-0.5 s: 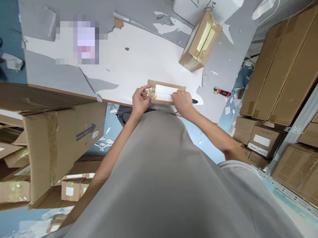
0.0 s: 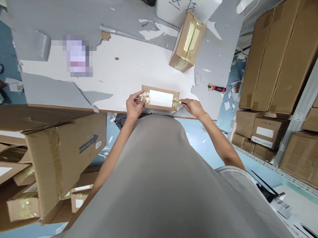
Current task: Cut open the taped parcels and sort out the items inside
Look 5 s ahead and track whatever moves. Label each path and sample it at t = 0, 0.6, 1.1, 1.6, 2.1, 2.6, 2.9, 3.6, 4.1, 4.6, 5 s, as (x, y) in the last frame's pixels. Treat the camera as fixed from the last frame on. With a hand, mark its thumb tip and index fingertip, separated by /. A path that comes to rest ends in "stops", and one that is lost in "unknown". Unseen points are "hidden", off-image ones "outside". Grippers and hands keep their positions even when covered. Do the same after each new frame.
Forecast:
small taped cardboard box with white label: (160, 99) (157, 99) (148, 98) (157, 96) (161, 95) (160, 95) (141, 99) stops
black and yellow utility knife: (188, 104) (190, 103) (173, 105) (174, 95) (179, 90) (185, 90) (166, 101) (166, 105) stops
left hand: (146, 99)/(143, 91) (142, 98)/(138, 91) (129, 95)/(125, 89) (147, 99)/(141, 86) (151, 91)/(150, 80) (167, 88)/(166, 79) (159, 92)/(157, 87) (157, 93)/(158, 88) (163, 101)/(163, 93) stops
right hand: (182, 103)/(179, 101) (183, 103)/(180, 105) (171, 98)/(169, 101) (171, 93)/(169, 90) (176, 89)/(174, 87) (182, 88)/(178, 90) (162, 90)/(162, 97) (164, 104)/(163, 100) stops

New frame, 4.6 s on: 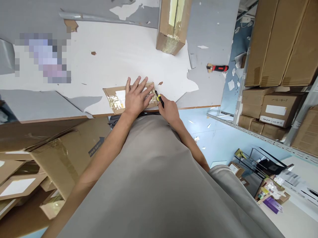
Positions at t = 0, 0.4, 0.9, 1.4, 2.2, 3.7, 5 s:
small taped cardboard box with white label: (131, 98) (130, 98) (130, 98) (130, 99) (132, 99) (157, 91) (145, 81)
black and yellow utility knife: (160, 100) (161, 100) (159, 100) (159, 103) (171, 111) (180, 90) (171, 95)
left hand: (156, 95)/(154, 86) (156, 94)/(154, 86) (153, 93)/(154, 86) (152, 95)/(155, 86) (155, 110)/(155, 86) (150, 107)/(140, 101) (134, 94)/(117, 80)
right hand: (157, 101)/(158, 95) (158, 100)/(159, 95) (159, 102)/(158, 97) (160, 107)/(158, 106) (169, 104)/(166, 106) (176, 90)/(173, 84) (165, 89)/(164, 85)

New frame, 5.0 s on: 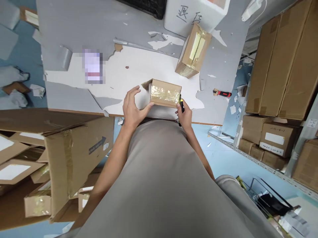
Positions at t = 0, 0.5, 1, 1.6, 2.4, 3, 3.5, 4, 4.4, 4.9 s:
left hand: (154, 102)/(143, 90) (178, 98)/(180, 87) (177, 98)/(180, 89) (179, 99)/(181, 88) (180, 98)/(179, 91) (179, 99)/(181, 90) (177, 99)/(179, 90) stops
right hand: (178, 102)/(177, 99) (181, 101)/(180, 98) (179, 104)/(180, 100) (181, 105)/(179, 103) (181, 108)/(180, 104) (180, 108)/(178, 106) (181, 109)/(179, 105) (180, 108)/(178, 106) (180, 107)/(175, 106) (180, 107)/(178, 103)

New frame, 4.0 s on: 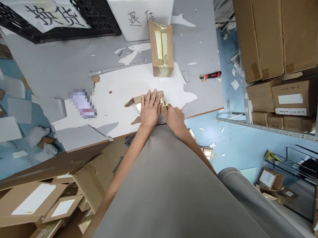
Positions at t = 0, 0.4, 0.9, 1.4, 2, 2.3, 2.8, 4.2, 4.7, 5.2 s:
small taped cardboard box with white label: (149, 104) (149, 103) (149, 104) (149, 103) (148, 104) (148, 104) (149, 104) (156, 106) (143, 105) (154, 105)
black and yellow utility knife: (167, 109) (171, 113) (168, 107) (169, 114) (167, 107) (167, 105) (176, 107) hidden (166, 106) (174, 100)
left hand: (162, 102)/(161, 93) (161, 102)/(160, 92) (162, 104)/(161, 94) (162, 103)/(160, 93) (161, 104)/(160, 95) (161, 105)/(160, 95) (161, 117)/(147, 94) (148, 121)/(141, 94) (139, 121)/(125, 100) (150, 117)/(137, 106)
right hand: (169, 110)/(167, 108) (168, 109)/(164, 109) (168, 109)/(167, 106) (166, 107)/(164, 108) (167, 107)/(165, 104) (168, 107)/(166, 103) (173, 101)/(173, 104) unknown

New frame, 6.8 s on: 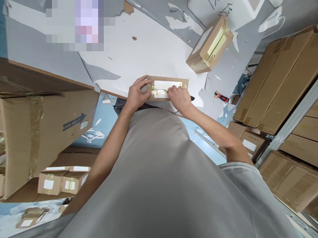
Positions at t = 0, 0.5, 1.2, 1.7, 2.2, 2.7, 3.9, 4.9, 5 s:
black and yellow utility knife: (180, 95) (196, 99) (196, 102) (186, 103) (193, 98) (189, 96) (188, 100) (181, 102) (182, 103)
left hand: (153, 91)/(152, 82) (159, 93)/(160, 80) (176, 90)/(181, 85) (176, 85)/(182, 81) (183, 99)/(184, 87) (177, 101)/(185, 92) (153, 95)/(159, 98) (152, 84)/(143, 78) (152, 85)/(148, 83)
right hand: (173, 92)/(171, 93) (194, 99)/(190, 95) (193, 102)/(189, 96) (186, 102)/(184, 94) (192, 94)/(187, 97) (184, 86)/(185, 90) (184, 91)/(184, 97) (181, 92)/(181, 99) (182, 91)/(182, 99)

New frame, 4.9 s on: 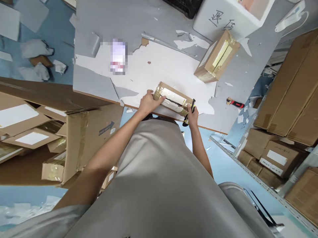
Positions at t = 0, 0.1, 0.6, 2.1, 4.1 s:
small taped cardboard box with white label: (173, 102) (173, 102) (162, 87) (163, 93) (163, 95)
black and yellow utility knife: (189, 112) (190, 112) (185, 110) (163, 84) (190, 103)
left hand: (162, 98)/(155, 93) (163, 99)/(159, 97) (148, 81)/(150, 79) (158, 76)/(157, 72) (161, 75)/(165, 71)
right hand: (188, 102)/(189, 108) (189, 102)/(190, 109) (175, 102)/(182, 102) (159, 81)/(159, 78) (185, 94)/(190, 94)

